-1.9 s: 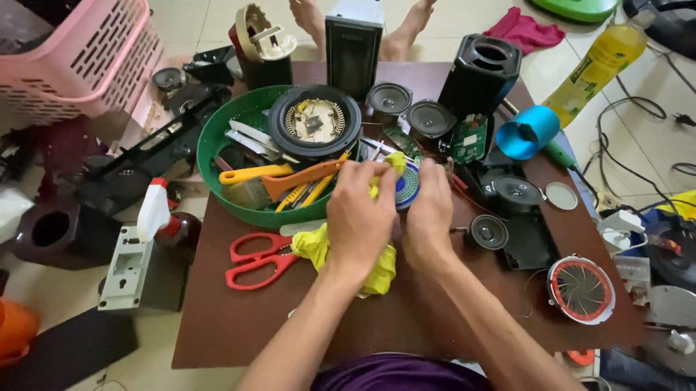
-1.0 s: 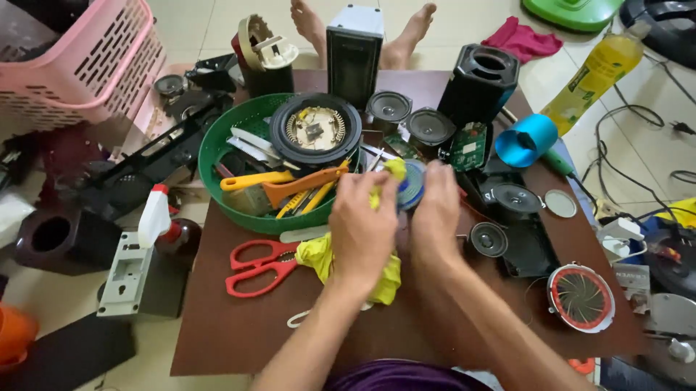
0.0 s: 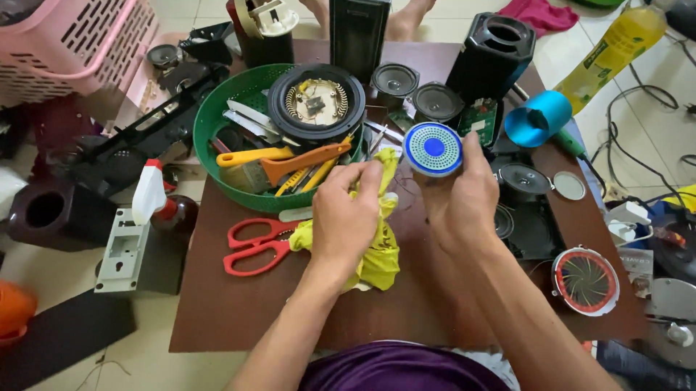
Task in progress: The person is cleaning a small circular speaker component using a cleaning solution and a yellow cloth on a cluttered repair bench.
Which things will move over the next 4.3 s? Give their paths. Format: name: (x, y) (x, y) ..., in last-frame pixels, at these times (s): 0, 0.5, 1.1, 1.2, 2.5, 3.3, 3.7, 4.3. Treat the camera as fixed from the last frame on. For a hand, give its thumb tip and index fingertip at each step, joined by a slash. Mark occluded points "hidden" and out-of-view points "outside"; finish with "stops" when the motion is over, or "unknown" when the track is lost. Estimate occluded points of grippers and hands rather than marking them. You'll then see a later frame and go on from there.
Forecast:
yellow cloth: (368, 239) (375, 247) (380, 239) (382, 237) (381, 236) (377, 239) (379, 239) (379, 245)
round blue and white speaker grille: (433, 149) (406, 181) (423, 163) (421, 164) (429, 176) (425, 198) (425, 176) (419, 186)
left hand: (380, 164)/(382, 171) (391, 187)/(393, 173) (380, 174)/(378, 175) (372, 180)/(380, 173) (387, 181)/(389, 174) (375, 182)/(378, 178) (374, 181)/(375, 177) (401, 194)/(393, 186)
right hand: (476, 136)/(452, 143) (444, 143)/(398, 154) (461, 145)/(439, 140) (457, 145)/(436, 141) (468, 155)/(411, 157) (425, 176)/(394, 191) (460, 149)/(404, 166) (443, 163)/(396, 176)

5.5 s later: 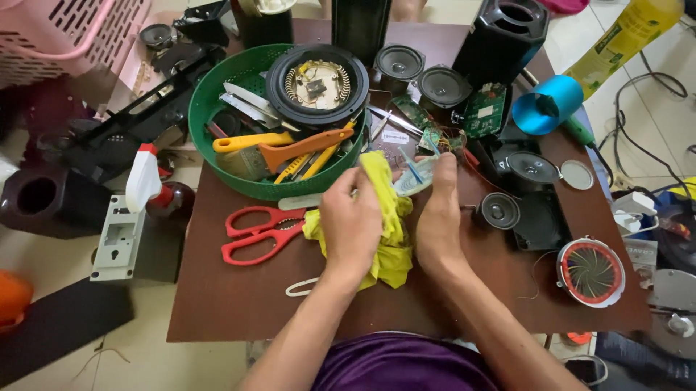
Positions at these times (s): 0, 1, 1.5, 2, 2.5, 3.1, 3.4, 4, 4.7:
yellow cloth: (381, 230) (254, 226) (213, 235) (213, 235) (213, 235) (197, 227) (271, 225) (315, 249) (324, 246)
round blue and white speaker grille: (416, 176) (428, 177) (433, 174) (447, 174) (450, 173) (452, 179) (450, 176) (478, 172) (462, 187)
left hand: (371, 173)/(390, 175) (226, 173)/(208, 195) (358, 177)/(360, 169) (396, 140)/(389, 142) (405, 143)/(391, 137) (272, 221)/(273, 218) (374, 224)/(365, 220) (434, 230)/(412, 204) (415, 145)/(417, 143)
right hand: (440, 154)/(404, 157) (458, 161)/(439, 163) (466, 162)/(446, 163) (484, 168)/(457, 162) (489, 169)/(461, 162) (483, 173)/(460, 166) (482, 170)/(463, 167) (514, 162)/(499, 151) (484, 176)/(477, 165)

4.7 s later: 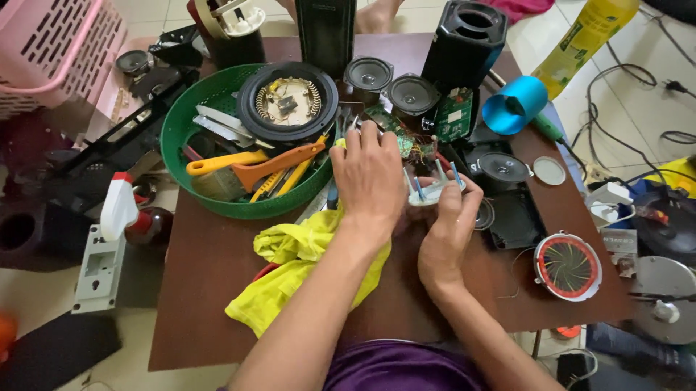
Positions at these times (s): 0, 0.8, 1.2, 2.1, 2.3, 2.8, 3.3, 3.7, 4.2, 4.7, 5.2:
round blue and white speaker grille: (432, 192) (433, 194) (417, 188) (408, 195) stops
left hand: (384, 155)/(387, 152) (392, 151)/(389, 143) (388, 154)/(387, 157) (375, 189)/(377, 192) (381, 190)/(379, 193) (386, 190)/(383, 194) (379, 191)/(376, 192) (382, 194)/(381, 200) (380, 193)/(384, 195) (377, 191)/(378, 194) (379, 194)/(380, 201)
right hand: (449, 180)/(445, 170) (458, 184)/(452, 175) (440, 175)/(437, 168) (439, 179)/(426, 174) (441, 177)/(426, 176) (438, 174)/(422, 179) stops

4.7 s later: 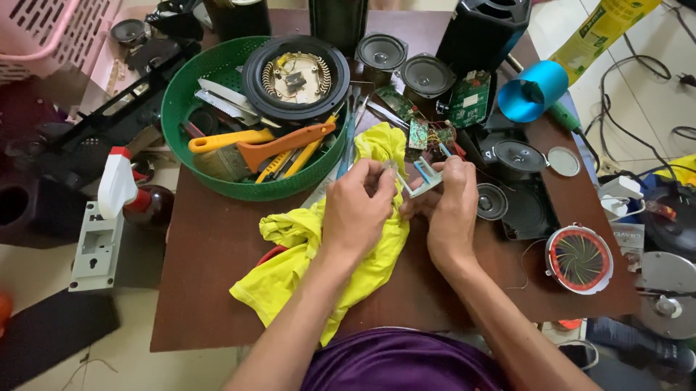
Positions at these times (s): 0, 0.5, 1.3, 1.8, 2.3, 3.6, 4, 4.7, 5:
razor blade: (389, 166) (390, 169) (389, 170) (388, 168) (390, 170) (391, 171) (392, 170) (388, 170) (396, 179)
left hand: (390, 176)/(391, 180) (393, 178)/(393, 187) (392, 178)/(391, 184) (392, 177)/(392, 182) (392, 178)/(390, 181) (397, 183)/(396, 188) (395, 180)/(394, 187) (391, 179)/(393, 186) (401, 189)/(398, 196)

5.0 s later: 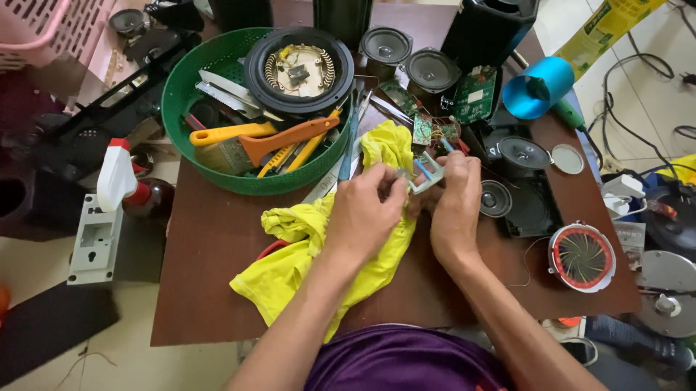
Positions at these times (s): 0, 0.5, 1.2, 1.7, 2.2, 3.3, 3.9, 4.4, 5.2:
razor blade: (400, 174) (399, 169) (406, 167) (397, 163) (396, 163) (396, 155) (399, 156) stops
left hand: (405, 184)/(401, 191) (402, 179)/(402, 183) (404, 175)/(403, 179) (399, 172)/(399, 177) (399, 170)/(400, 176) (398, 164)/(403, 169) (403, 165)/(408, 171) (405, 169)/(408, 175) (409, 170)/(411, 175)
right hand: (460, 155)/(442, 160) (467, 140)/(427, 152) (459, 126)/(418, 163) (443, 127)/(421, 154) (448, 129)/(422, 154) (454, 127)/(420, 153) (450, 128)/(419, 152) (454, 125)/(422, 151) (456, 127)/(421, 152)

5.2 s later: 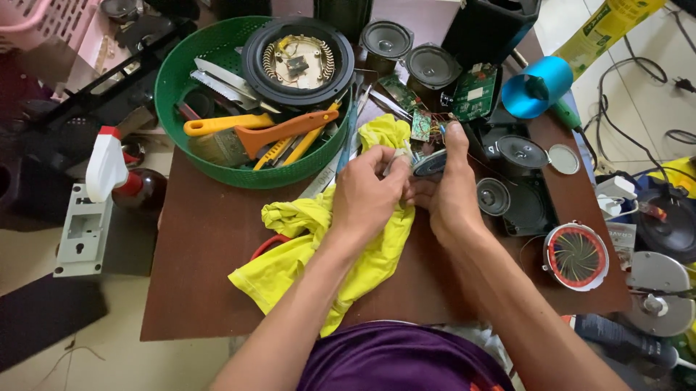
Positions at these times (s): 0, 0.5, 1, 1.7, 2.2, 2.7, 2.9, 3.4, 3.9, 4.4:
left hand: (409, 166)/(410, 171) (413, 176)/(414, 181) (404, 165)/(407, 171) (403, 158)/(406, 165) (403, 156)/(406, 165) (401, 160)/(403, 166) (404, 163)/(406, 170) (402, 162)/(403, 168) (399, 155)/(387, 162) (408, 162)/(384, 151)
right hand: (457, 124)/(420, 148) (456, 124)/(420, 145) (455, 125)/(422, 144) (450, 127)/(427, 142) (450, 130)/(432, 141) (450, 129)/(433, 149) (453, 129)/(437, 151) (454, 130)/(436, 153) (463, 115)/(422, 155) (465, 120)/(420, 159)

